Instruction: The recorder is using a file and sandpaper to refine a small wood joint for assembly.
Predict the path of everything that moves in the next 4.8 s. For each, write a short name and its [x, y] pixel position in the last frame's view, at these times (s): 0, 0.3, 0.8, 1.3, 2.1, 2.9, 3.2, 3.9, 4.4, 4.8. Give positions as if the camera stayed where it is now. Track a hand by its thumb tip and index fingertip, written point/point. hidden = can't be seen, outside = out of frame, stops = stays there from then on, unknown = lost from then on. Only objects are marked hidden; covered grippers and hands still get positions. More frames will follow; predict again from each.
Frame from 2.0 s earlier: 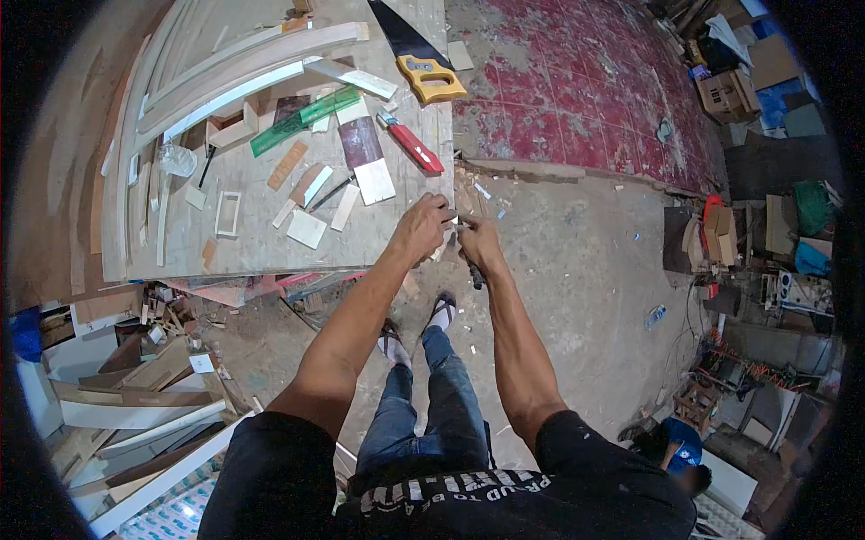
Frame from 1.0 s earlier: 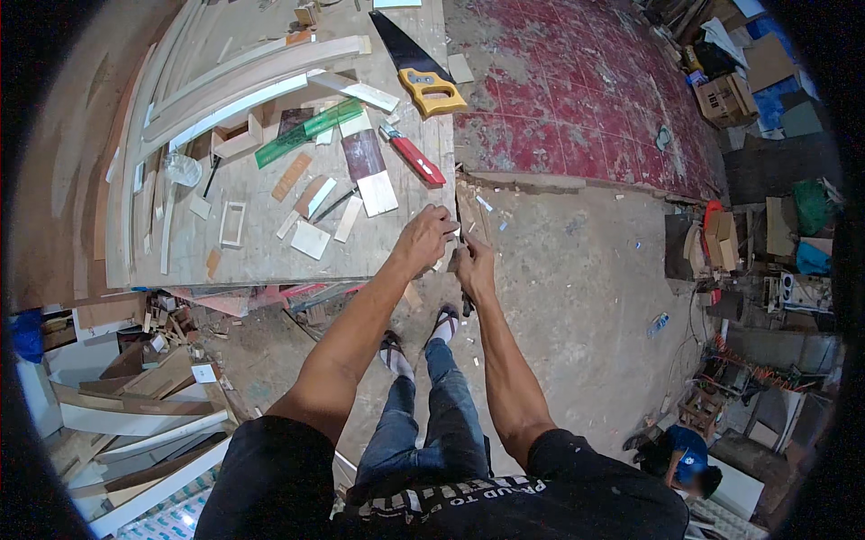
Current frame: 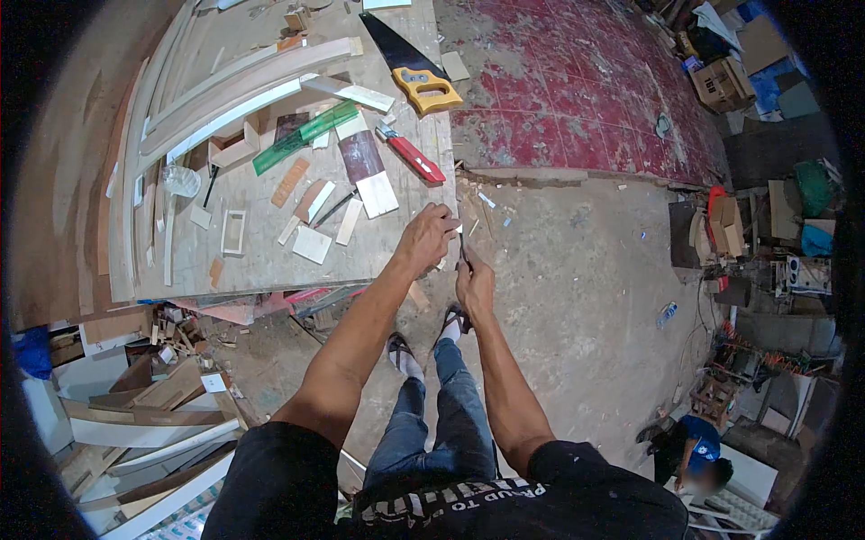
long metal file with dark handle: [462, 248] [466, 257] [469, 259] [467, 254] [431, 209] [318, 177] [321, 169] [301, 106] stops
small wood joint piece: [457, 229] [455, 228] [458, 227] [453, 227] [434, 224] [301, 260] [320, 358] [263, 357] [243, 348] [252, 331]
pale rectangular wood block: [312, 244] [312, 244] [312, 244] [312, 244] [312, 244] [312, 244] [312, 244] [299, 242] [324, 178] [347, 129]
left hand: [446, 233]/[453, 225] [452, 233]/[456, 223] [450, 230]/[457, 222] [450, 232]/[455, 223] [430, 228]/[432, 214] [306, 265]/[302, 249] [322, 358]/[321, 352] [262, 355]/[260, 349] [250, 339]/[251, 331] [260, 313]/[262, 308]
right hand: [462, 256]/[460, 238] [469, 267]/[472, 248] [465, 248]/[463, 232] [469, 248]/[464, 241] [473, 201]/[474, 189] [400, 180]/[404, 167] [395, 187]/[396, 180] [326, 243]/[328, 226] [365, 175]/[368, 155] [368, 145]/[353, 126]

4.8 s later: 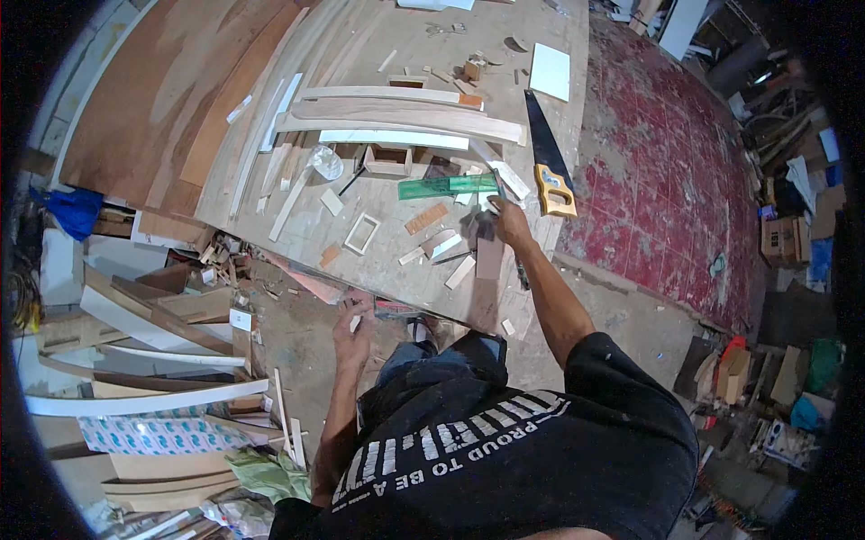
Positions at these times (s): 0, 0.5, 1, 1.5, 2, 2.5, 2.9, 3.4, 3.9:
small wood joint piece: [355, 323] hidden hidden hidden hidden hidden [478, 241] [495, 242] [500, 236]
dark maroon sandpaper: [488, 235] [497, 249] [518, 245] [487, 251] [474, 249] [472, 252] [531, 236] [518, 245] [523, 257]
pale rectangular wood block: [489, 204] [509, 285] [540, 261] [502, 259] [492, 252] [489, 253] hidden hidden hidden
left hand: [369, 312]/[371, 309] [484, 242]/[499, 252] [505, 249]/[523, 262] [486, 265]/[495, 237] [458, 236]/[483, 225] [458, 239]/[483, 232] [484, 247]/[491, 215] [500, 245]/[501, 230] [509, 244]/[510, 237]
right hand: [495, 217]/[489, 196] [511, 286]/[508, 258] [524, 261]/[546, 230] [493, 261]/[504, 240] [478, 261]/[497, 234] [482, 267]/[497, 239] [533, 247]/[523, 232] [522, 259]/[510, 242] [527, 262]/[523, 241]

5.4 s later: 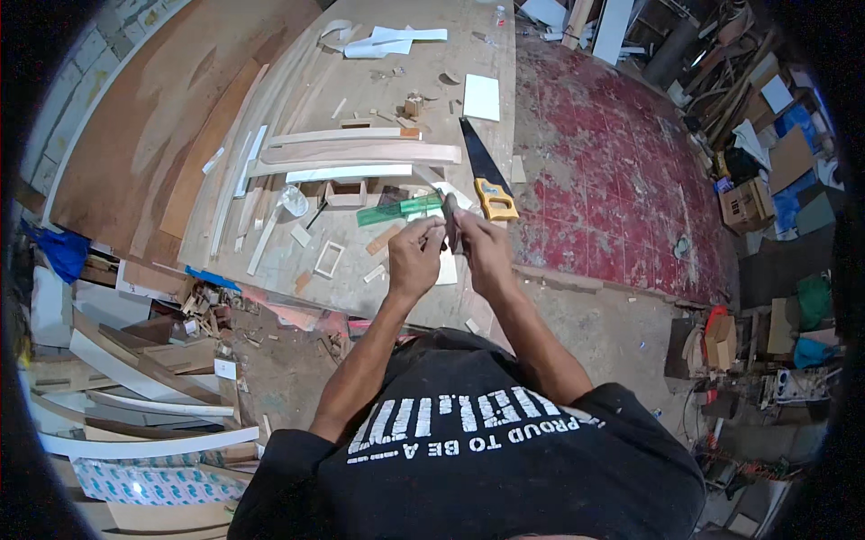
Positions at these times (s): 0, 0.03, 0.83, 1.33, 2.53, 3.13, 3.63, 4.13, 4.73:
dark maroon sandpaper: [451, 220] [454, 221] [451, 223] [455, 213] [485, 211] [483, 222] [474, 254] [472, 210] [468, 216]
left hand: [437, 232]/[440, 226] [437, 230]/[439, 224] [439, 232]/[445, 223] [449, 231]/[453, 226] [454, 232]/[455, 226] [457, 230]/[459, 224] [453, 223]/[443, 211] [456, 232]/[457, 216] [448, 223]/[452, 216]
right hand: [459, 230]/[447, 238] [459, 228]/[447, 236] [451, 235]/[449, 218] [460, 219]/[459, 202] [492, 215]/[485, 200] [477, 236]/[478, 215] [477, 260]/[477, 241] [468, 226]/[469, 206] [474, 223]/[470, 208]

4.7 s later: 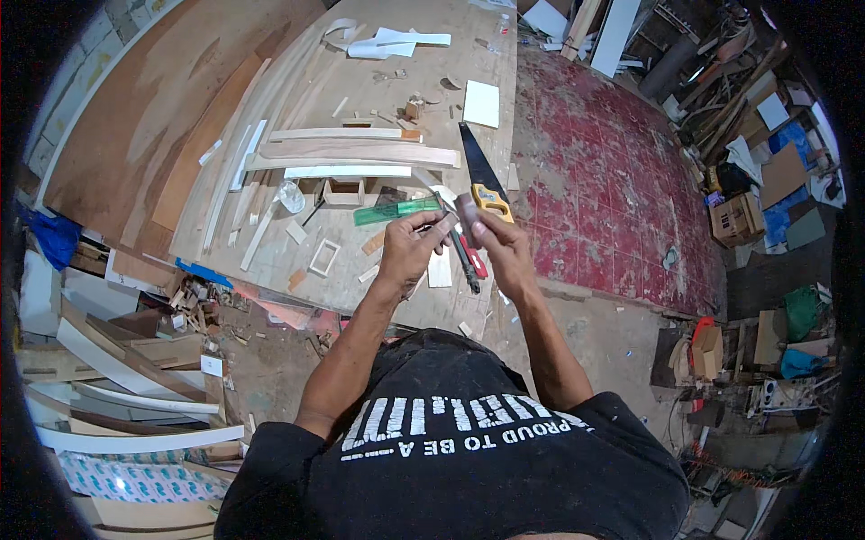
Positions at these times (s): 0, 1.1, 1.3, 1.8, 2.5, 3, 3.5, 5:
small wood joint piece: [447, 220] [439, 216] [448, 231] [447, 228] [356, 311] [351, 316] [413, 294] [448, 278]
dark maroon sandpaper: [469, 219] [463, 223] [463, 215] [488, 202] [453, 311] [445, 313] hidden hidden
small pale wood piece: [465, 328] [465, 328] [465, 328] [465, 328] [464, 330] [463, 331] [434, 298] [452, 282]
left hand: [449, 225]/[452, 219] [445, 223]/[445, 212] [450, 232]/[453, 221] [451, 230]/[451, 221] [356, 306]/[355, 297] [363, 322]/[352, 306] [419, 307]/[415, 280] [452, 298]/[450, 264]
right hand: [475, 226]/[471, 211] [467, 238]/[462, 219] [461, 230]/[460, 209] [493, 212]/[484, 195] [467, 306]/[468, 295] [466, 332]/[464, 323] [440, 303]/[439, 291] [458, 282]/[454, 282]

